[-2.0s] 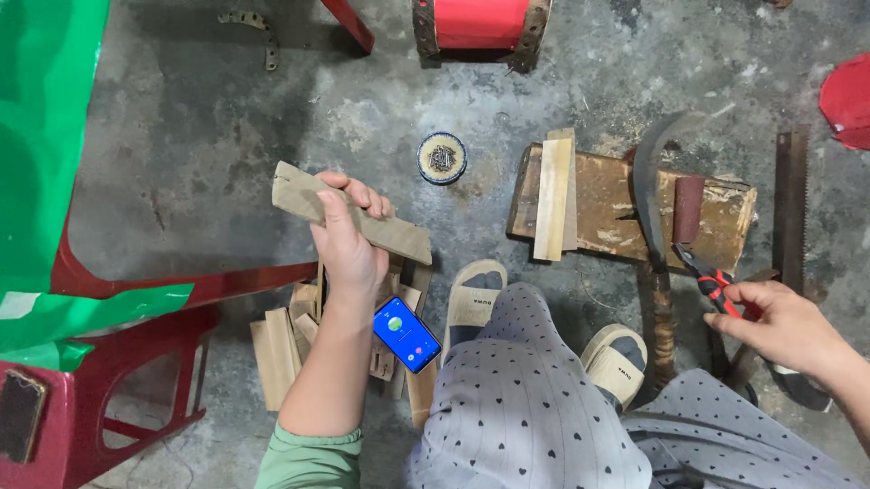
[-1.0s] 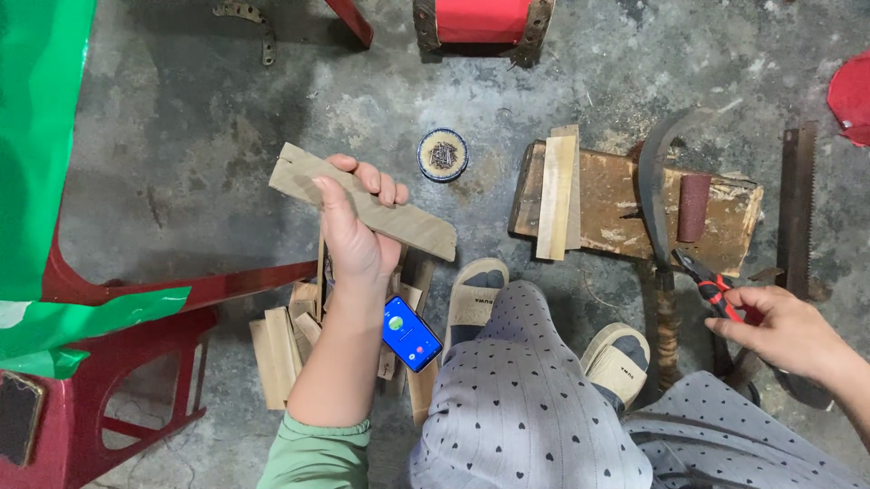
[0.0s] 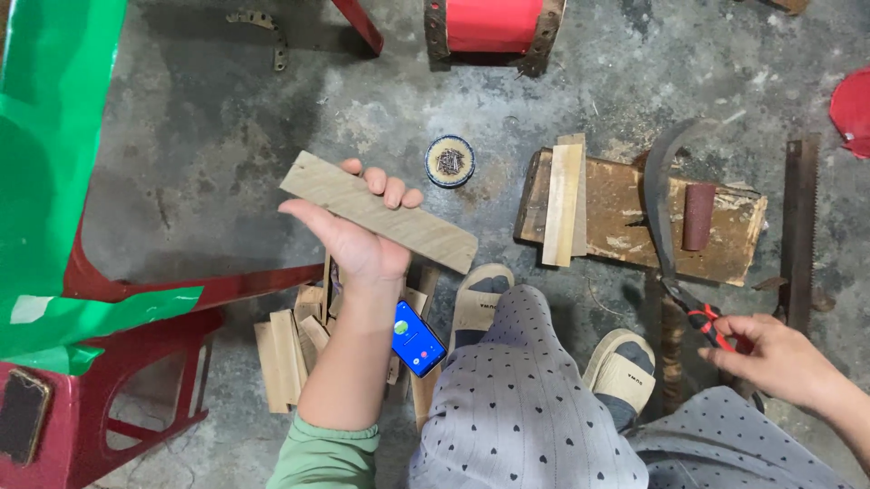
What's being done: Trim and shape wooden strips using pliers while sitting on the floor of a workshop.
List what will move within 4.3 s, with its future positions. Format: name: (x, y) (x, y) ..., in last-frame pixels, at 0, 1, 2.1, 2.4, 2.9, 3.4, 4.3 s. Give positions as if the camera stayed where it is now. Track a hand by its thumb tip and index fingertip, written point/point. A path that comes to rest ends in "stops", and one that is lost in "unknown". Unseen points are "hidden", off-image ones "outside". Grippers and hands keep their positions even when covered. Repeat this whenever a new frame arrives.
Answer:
flat grey-brown wooden strip: (379, 213) (474, 227) (469, 224) (480, 250) (478, 247) (496, 247) (512, 202)
red and black pliers: (705, 318) (706, 310) (701, 266) (601, 238) (549, 250) (560, 242) (565, 228)
left hand: (280, 212)/(353, 173) (488, 239)/(473, 208) (403, 208)/(430, 179) (404, 226)/(440, 182) (447, 218)/(452, 205) (465, 233)/(485, 208) (508, 258)/(517, 240)
right hand: (707, 357)/(712, 349) (709, 346)/(714, 336) (687, 309)/(700, 321) (567, 283)/(566, 263) (518, 297)/(527, 277) (523, 281)/(531, 264) (529, 263)/(537, 264)

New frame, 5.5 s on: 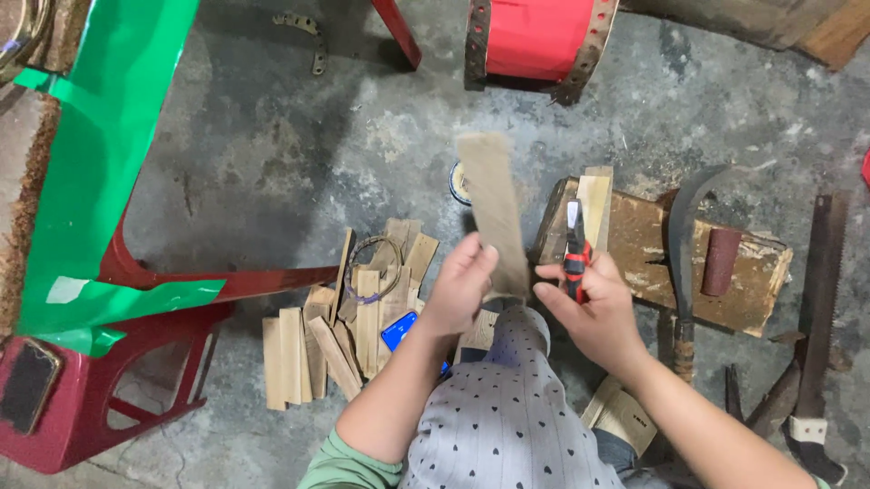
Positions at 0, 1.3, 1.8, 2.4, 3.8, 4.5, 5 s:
flat grey-brown wooden strip: (495, 215) (496, 281) (487, 290) (479, 295) (474, 302) (478, 286) (450, 264)
red and black pliers: (575, 254) (622, 280) (655, 285) (652, 295) (640, 316) (635, 326) (648, 319)
left hand: (494, 245)/(510, 223) (464, 313)/(491, 274) (448, 318)/(479, 278) (438, 322)/(469, 280) (434, 324)/(464, 283) (442, 304)/(466, 255) (426, 279)/(421, 232)
right hand: (539, 284)/(544, 266) (616, 328)/(652, 316) (674, 320)/(697, 297) (681, 325)/(694, 301) (661, 328)/(683, 325) (647, 356)/(659, 343) (656, 350)/(671, 334)

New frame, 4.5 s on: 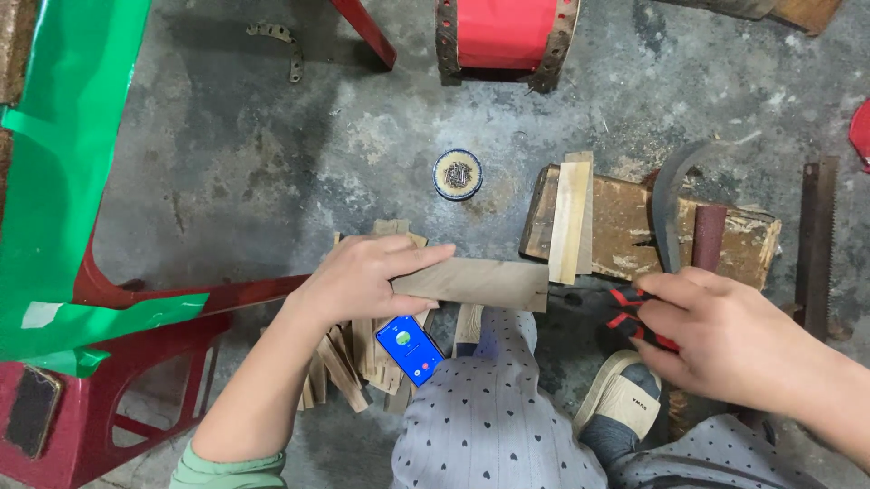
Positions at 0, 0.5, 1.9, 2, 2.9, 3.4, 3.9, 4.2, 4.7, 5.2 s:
flat grey-brown wooden strip: (464, 281) (432, 262) (456, 284) (459, 277) (450, 285) (450, 281) (449, 281) (447, 280) (448, 282) (456, 283)
left hand: (430, 302)/(449, 252) (409, 279)/(401, 232) (426, 306)/(429, 251) (426, 290)/(431, 246) (420, 304)/(423, 256) (414, 304)/(422, 247) (413, 303)/(420, 246) (411, 304)/(416, 244) (411, 301)/(416, 243) (428, 294)/(428, 247)
right hand: (636, 339)/(648, 325) (645, 333)/(659, 315) (641, 339)/(653, 312) (637, 343)/(646, 336) (643, 324)/(671, 334) (672, 317)/(675, 335) (678, 313)/(672, 330) (667, 306)/(676, 328) (662, 300)/(682, 332) (670, 312)/(680, 315)

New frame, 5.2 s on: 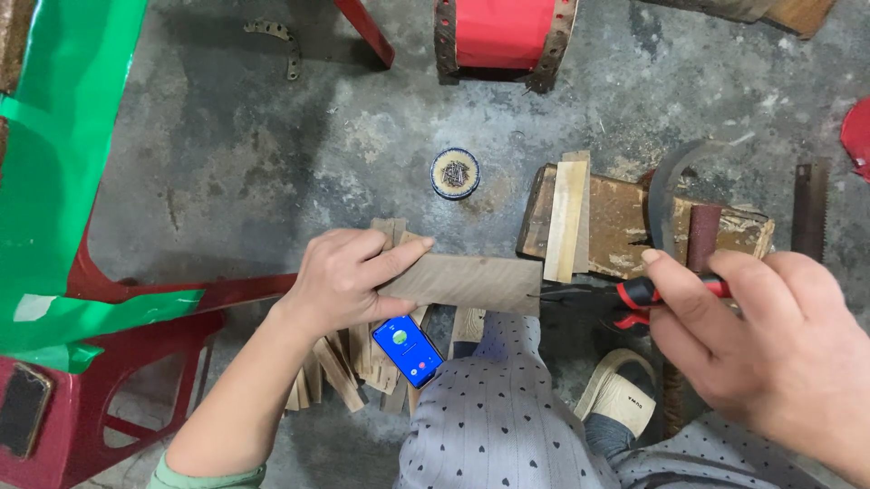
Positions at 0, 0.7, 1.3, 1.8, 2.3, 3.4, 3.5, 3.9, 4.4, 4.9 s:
flat grey-brown wooden strip: (453, 280) (463, 277) (461, 279) (460, 278) (453, 281) (456, 287) (459, 286) (467, 277) (467, 279) (442, 261)
red and black pliers: (628, 304) (631, 320) (632, 315) (630, 315) (635, 317) (628, 311) (631, 311) (634, 313) (626, 329) (633, 326)
left hand: (425, 291)/(425, 243) (426, 246)/(437, 247) (432, 269)/(431, 263) (420, 272)/(461, 256) (415, 263)/(455, 256) (413, 281)/(453, 264) (414, 282)/(454, 265) (409, 245)/(460, 252) (422, 233)/(471, 247) (430, 274)/(430, 221)
right hand: (665, 307)/(675, 311) (639, 354)/(655, 332) (650, 331)/(680, 337) (657, 333)/(677, 336) (652, 340)/(681, 335) (649, 319)/(677, 332) (654, 317)/(681, 332) (647, 346)/(672, 330) (636, 369)/(641, 346) (637, 360)/(642, 342)

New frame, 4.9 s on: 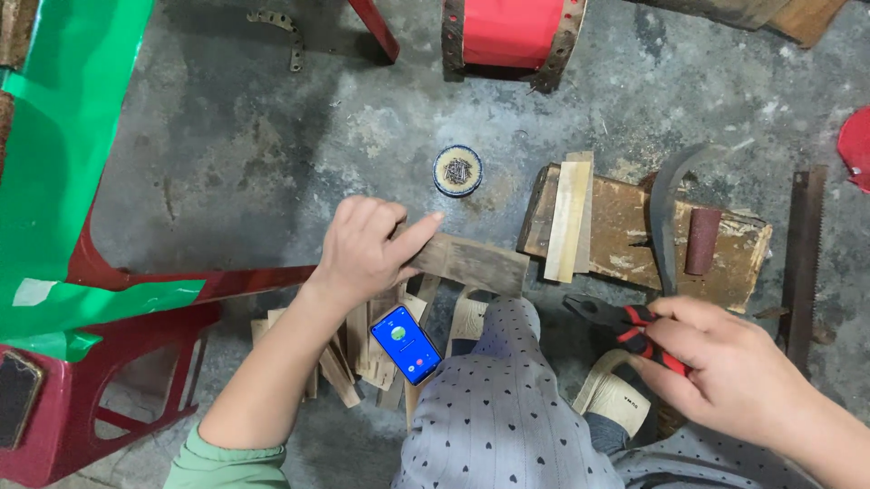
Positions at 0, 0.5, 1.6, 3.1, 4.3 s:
flat grey-brown wooden strip: (446, 257) (453, 269) (480, 287) (482, 289) (509, 288)
red and black pliers: (633, 326) (613, 312) (633, 339) (643, 333) (659, 353)
left hand: (433, 269)/(435, 216) (445, 286)/(442, 231) (471, 325)/(463, 245) (479, 320)/(460, 248) (507, 321)/(495, 246)
right hand: (636, 360)/(641, 343) (616, 336)/(645, 329) (641, 372)/(658, 355) (650, 358)/(684, 357) (665, 387)/(689, 375)

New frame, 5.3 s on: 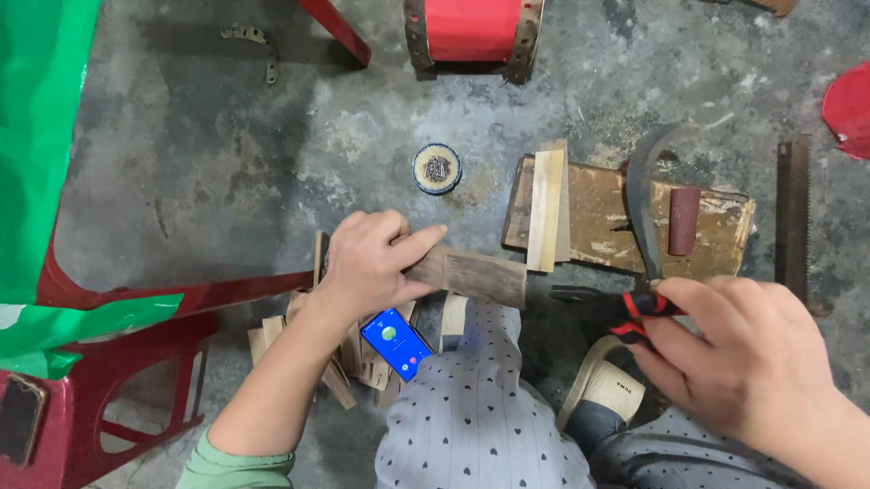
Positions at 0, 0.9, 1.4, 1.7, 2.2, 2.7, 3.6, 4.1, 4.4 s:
flat grey-brown wooden strip: (447, 269) (452, 288) (461, 279) (468, 267) (423, 233) (437, 259) (451, 266) (452, 269) (447, 258)
red and black pliers: (631, 314) (616, 309) (628, 306) (616, 314) (633, 305) (604, 288) (614, 296) (605, 306) (613, 318)
left hand: (451, 275)/(439, 229) (436, 321)/(446, 245) (451, 311)/(454, 241) (434, 282)/(448, 226) (415, 256)/(397, 198) (431, 275)/(415, 222) (451, 270)/(434, 228) (453, 280)/(436, 231) (401, 221)/(430, 226)
right hand: (635, 338)/(666, 330) (645, 309)/(654, 323) (644, 328)/(673, 325) (622, 350)/(635, 340) (635, 336)/(665, 344) (611, 314)/(646, 308) (653, 294)/(659, 316) (610, 337)/(630, 327) (617, 353)/(640, 360)

